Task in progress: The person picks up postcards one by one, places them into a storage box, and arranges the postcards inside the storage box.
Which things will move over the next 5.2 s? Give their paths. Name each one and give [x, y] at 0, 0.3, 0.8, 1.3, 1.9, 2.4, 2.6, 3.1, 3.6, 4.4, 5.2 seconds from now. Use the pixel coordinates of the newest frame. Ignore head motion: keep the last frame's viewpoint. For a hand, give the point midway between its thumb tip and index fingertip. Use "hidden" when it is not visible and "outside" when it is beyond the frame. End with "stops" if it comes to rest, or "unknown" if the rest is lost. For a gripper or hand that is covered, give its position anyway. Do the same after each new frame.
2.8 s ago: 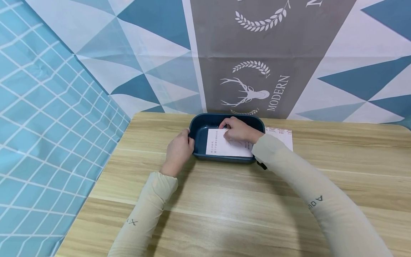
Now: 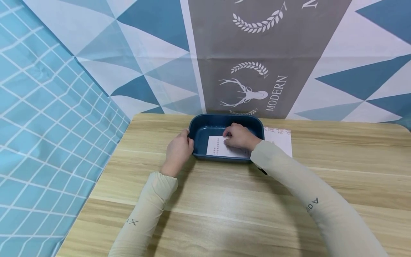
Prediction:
pale pink postcard with red text: [279, 143] [279, 143] [279, 143] [279, 143] [279, 143] [279, 143] [280, 149] [281, 149] [282, 149] [284, 146] [298, 141]
right hand: [221, 139] [224, 135] [239, 126] [261, 124] [282, 131] [289, 141] [288, 145] [282, 145] [281, 144] [287, 138] [298, 126]

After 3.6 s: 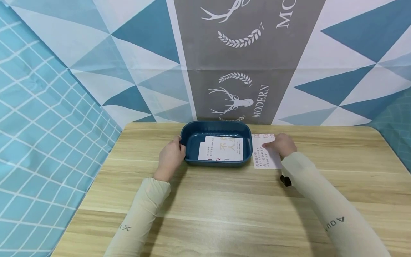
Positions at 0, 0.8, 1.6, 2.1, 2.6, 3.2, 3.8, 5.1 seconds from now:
pale pink postcard with red text: [266, 151] [268, 149] [280, 143] [281, 141] [275, 139] [263, 136] [253, 135] [236, 135]
right hand: [267, 147] [272, 141] [281, 130] [275, 126] [264, 125] [251, 123] [241, 123] [225, 124]

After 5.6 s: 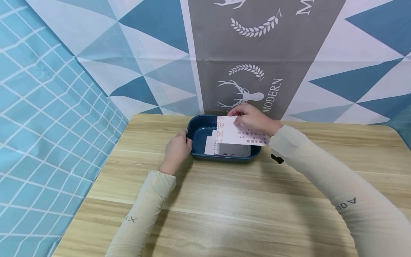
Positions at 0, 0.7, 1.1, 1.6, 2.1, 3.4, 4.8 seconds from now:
pale pink postcard with red text: [242, 131] [236, 132] [234, 132] [232, 134] [231, 136] [227, 141] [225, 146]
right hand: [229, 119] [222, 120] [221, 121] [219, 123] [219, 125] [217, 130] [217, 138]

